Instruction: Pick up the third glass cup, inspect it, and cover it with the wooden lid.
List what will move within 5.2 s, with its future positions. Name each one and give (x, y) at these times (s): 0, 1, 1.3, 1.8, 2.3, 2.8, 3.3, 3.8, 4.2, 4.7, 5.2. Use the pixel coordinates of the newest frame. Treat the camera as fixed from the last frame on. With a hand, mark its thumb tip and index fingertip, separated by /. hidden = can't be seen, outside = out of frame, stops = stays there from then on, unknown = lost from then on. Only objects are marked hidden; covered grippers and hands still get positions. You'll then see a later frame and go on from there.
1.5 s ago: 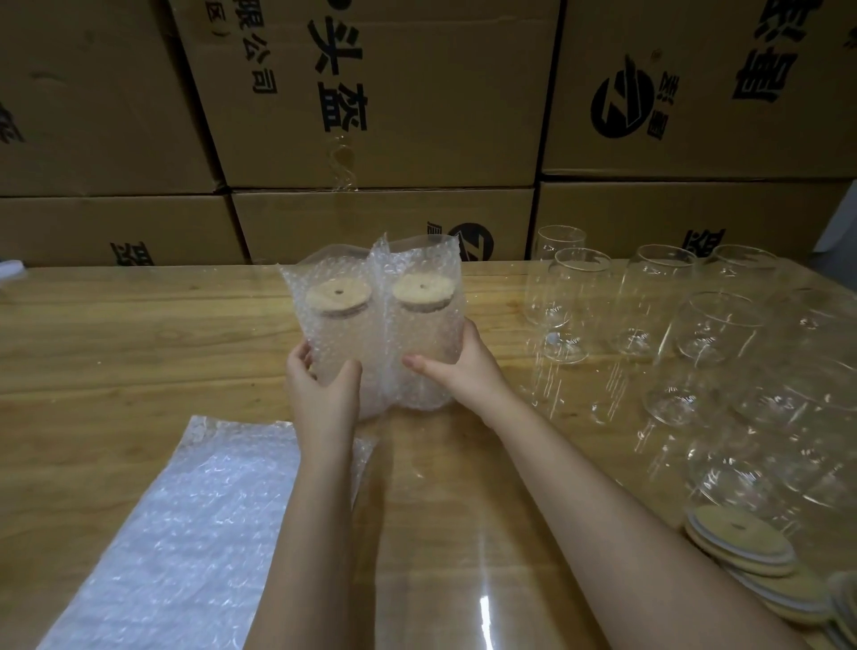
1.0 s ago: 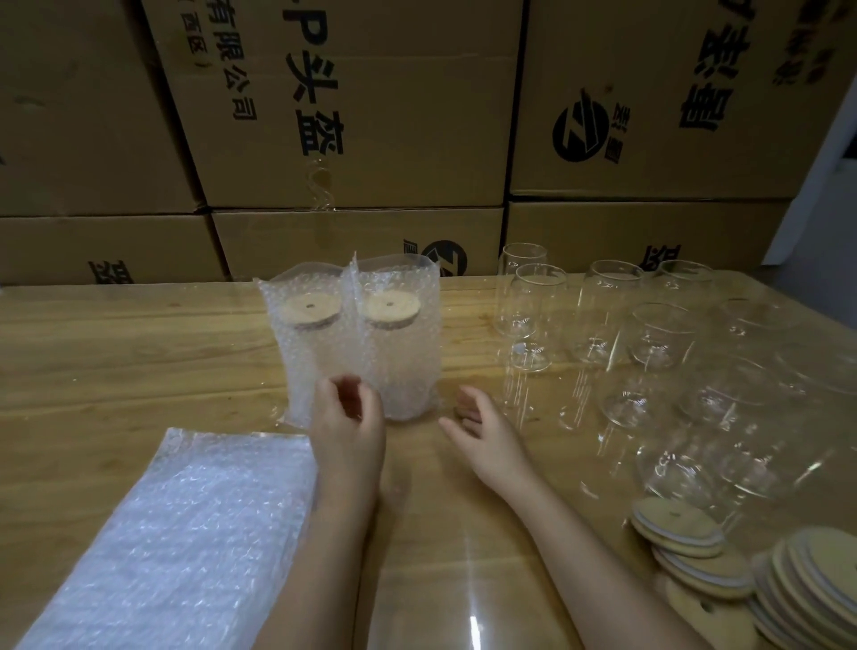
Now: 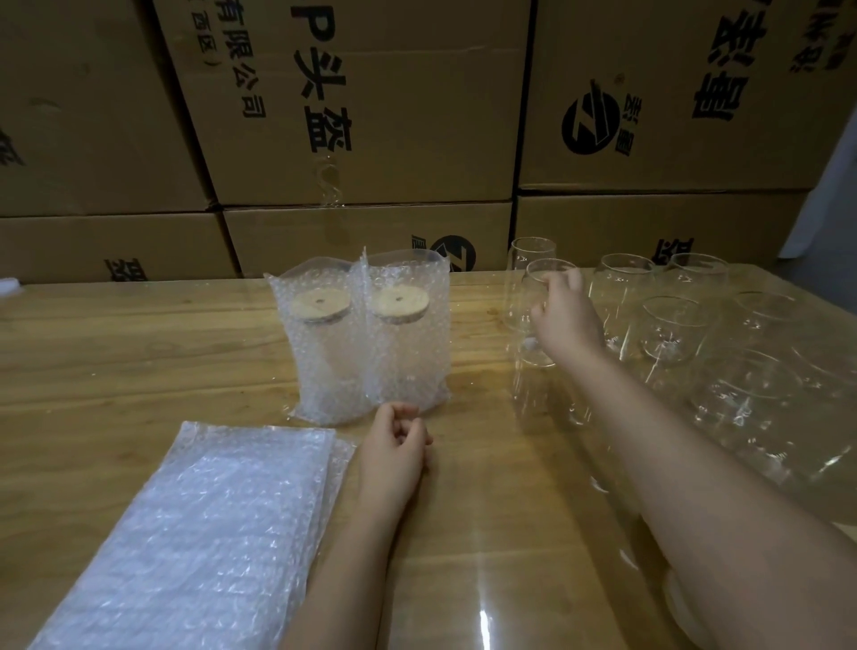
clear glass cup: (544, 315) (461, 385) (456, 384) (463, 374) (467, 371) (464, 366) (482, 378) (486, 400) (469, 398) (443, 405) (482, 414)
left hand: (417, 421)/(420, 414) (491, 435)/(441, 371) (482, 436)/(441, 373) (451, 407)/(446, 383) (445, 410)/(444, 388) (454, 415)/(447, 379) (504, 453)/(461, 377) (498, 435)/(454, 357) (478, 403)/(469, 346) (381, 366)/(438, 353) (459, 407)/(439, 344)
right hand: (542, 302)/(547, 278) (515, 373)/(505, 352) (494, 395)/(471, 391) (496, 389)/(467, 381) (485, 400)/(474, 379) (481, 404)/(484, 363) (498, 395)/(496, 360) (505, 384)/(511, 346) (484, 403)/(501, 352) (437, 429)/(439, 372) (521, 380)/(461, 380)

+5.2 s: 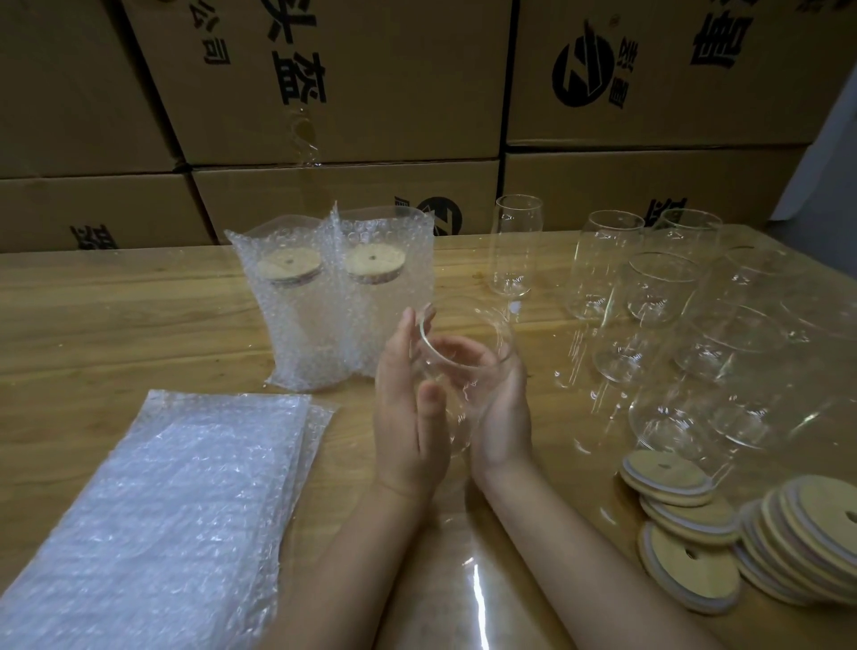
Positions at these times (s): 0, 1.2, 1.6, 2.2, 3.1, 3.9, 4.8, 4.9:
clear glass cup: (458, 375) (450, 355) (418, 387) (478, 351) (417, 347) (417, 373) (424, 366) (421, 364)
left hand: (429, 366)/(411, 302) (396, 366)/(426, 363) (406, 355)/(445, 354) (400, 351)/(432, 345) (361, 346)/(341, 332) (349, 358)/(353, 343) (354, 360)/(365, 348) (350, 362)/(363, 347)
right hand: (499, 339)/(437, 341) (409, 403)/(481, 312) (393, 431)/(444, 332) (439, 377)/(488, 330) (452, 363)/(488, 316) (472, 359)/(475, 305) (493, 334)/(450, 326) (493, 339)/(456, 316)

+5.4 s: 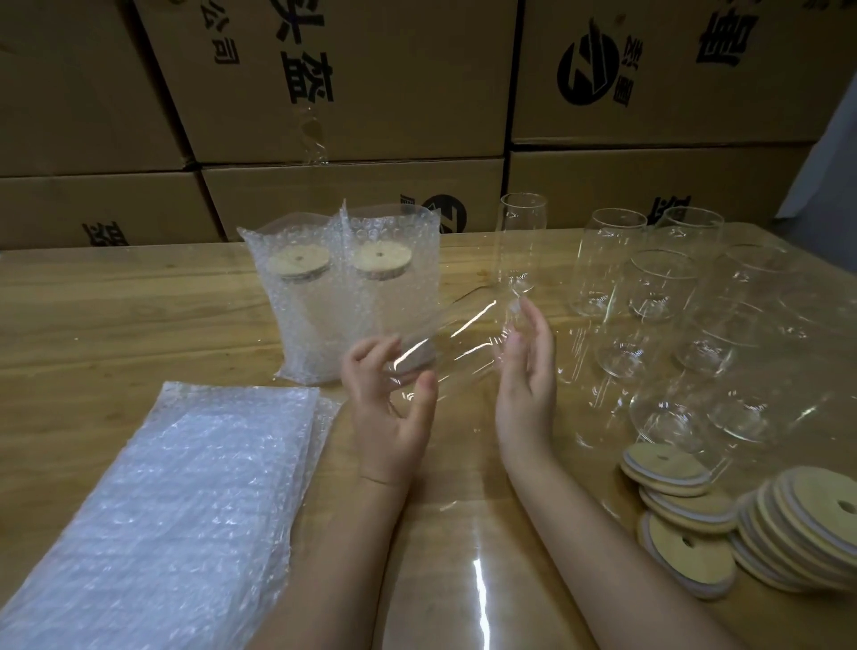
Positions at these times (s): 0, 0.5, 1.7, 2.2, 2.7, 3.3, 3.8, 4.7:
clear glass cup: (455, 348) (482, 361) hidden hidden (460, 380) stops
round wooden lid: (664, 464) (664, 464) (664, 464) (590, 385) (486, 275) (464, 314) stops
left hand: (426, 366)/(406, 332) (484, 408)/(437, 320) unknown
right hand: (512, 331)/(520, 300) (534, 308)/(544, 270) unknown

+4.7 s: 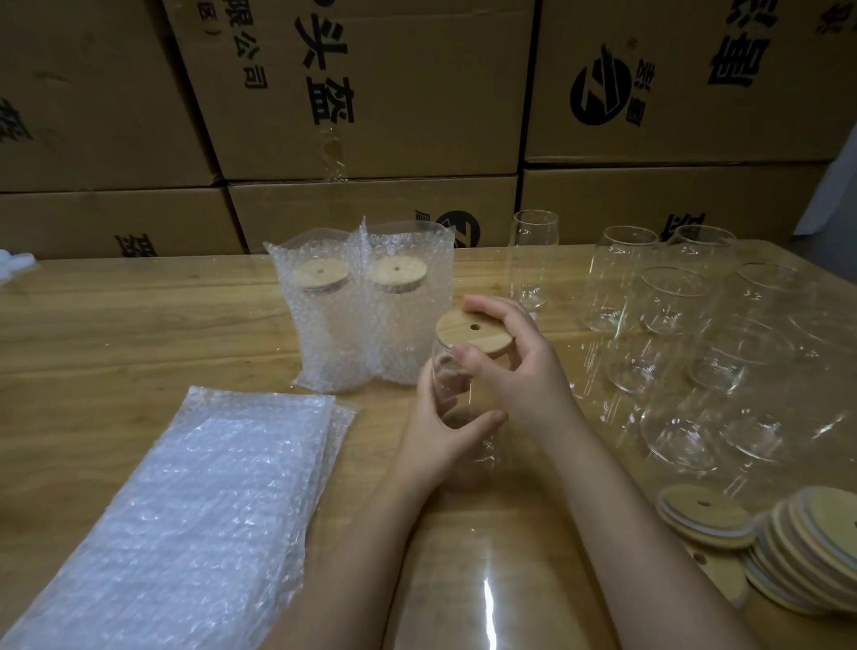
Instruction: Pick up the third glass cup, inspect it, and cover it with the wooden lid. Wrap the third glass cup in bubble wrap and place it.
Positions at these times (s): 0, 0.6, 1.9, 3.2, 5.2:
bubble wrap bag: (195, 509) (195, 509) (149, 513) (430, 254) (515, 214)
left hand: (508, 415)/(462, 350) (483, 381)/(457, 340) (281, 413)/(283, 420) (412, 240)/(408, 219) (485, 262)/(471, 309)
right hand: (454, 350)/(458, 298) (455, 353)/(480, 302) (513, 360)/(471, 369) (501, 274)/(501, 277) (510, 281)/(512, 298)

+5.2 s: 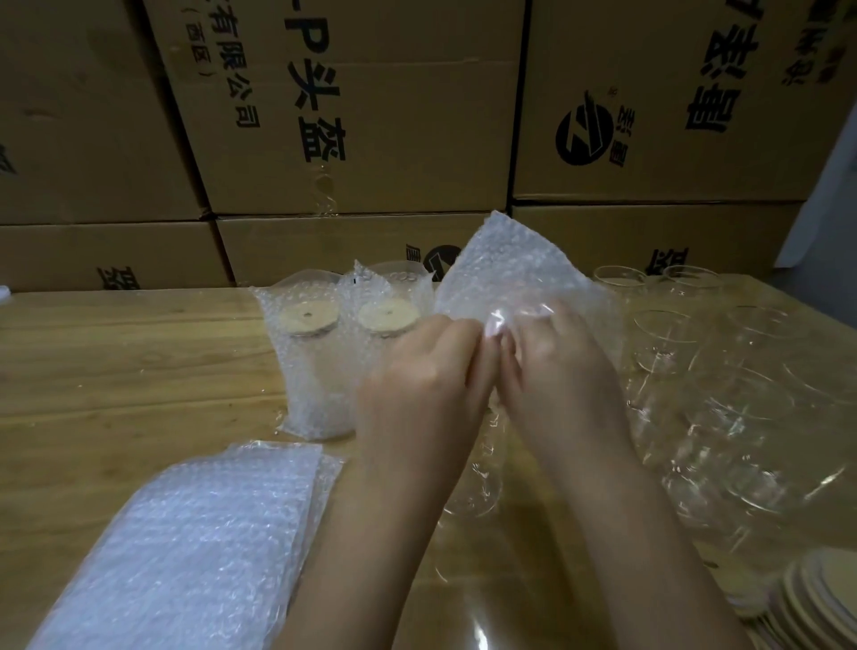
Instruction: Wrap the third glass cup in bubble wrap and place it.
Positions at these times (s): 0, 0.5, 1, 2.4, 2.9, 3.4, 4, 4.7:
clear glass cup: (475, 469) hidden hidden hidden (527, 317) (513, 323) (501, 363) (454, 429)
round wooden lid: hidden hidden hidden hidden (644, 252) (618, 254) (543, 292) (477, 368)
bubble wrap bag: (516, 288) (505, 327) (492, 376) (420, 412) (425, 426) (443, 374) (476, 388) (445, 438)

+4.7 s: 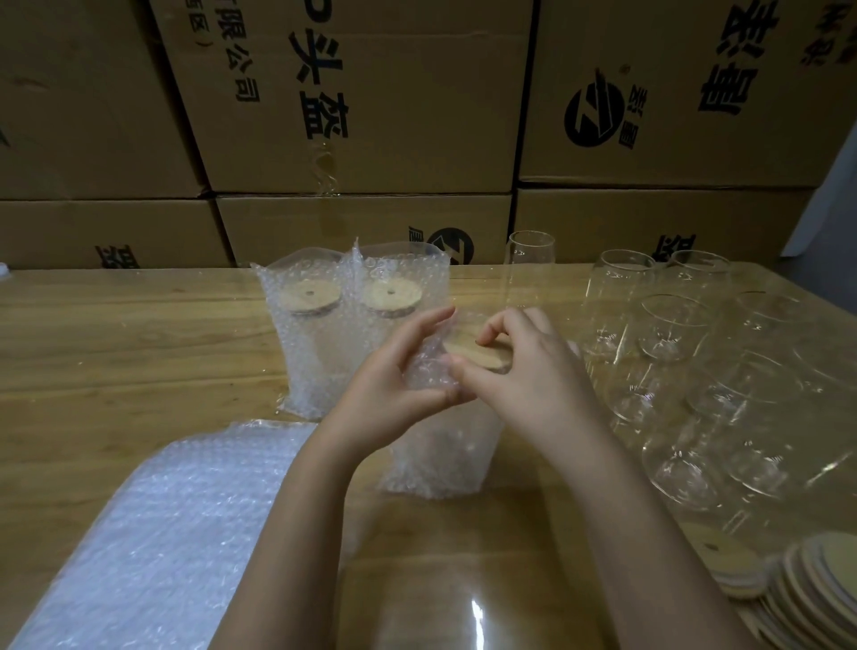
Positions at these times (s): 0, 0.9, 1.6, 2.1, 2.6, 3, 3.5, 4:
clear glass cup: (458, 409) (445, 411) (468, 433) (467, 426) (468, 407) (455, 402) stops
round wooden lid: (482, 348) (449, 350) (480, 373) (477, 358) (477, 342) (463, 340) stops
bubble wrap bag: (449, 418) (445, 401) (465, 417) (464, 411) (466, 396) (451, 390) stops
left hand: (478, 393)/(458, 305) (395, 348)/(393, 349) (396, 346)/(402, 340) (392, 329)/(398, 321) (385, 318)/(393, 308) (373, 311)/(382, 303) (384, 368)/(373, 306) (459, 417)/(435, 357)
right hand: (443, 352)/(478, 338) (522, 324)/(510, 324) (542, 333)/(520, 334) (546, 326)/(537, 326) (546, 308)/(535, 298) (535, 310)/(525, 300) (496, 409)/(500, 300) (458, 439)/(461, 375)

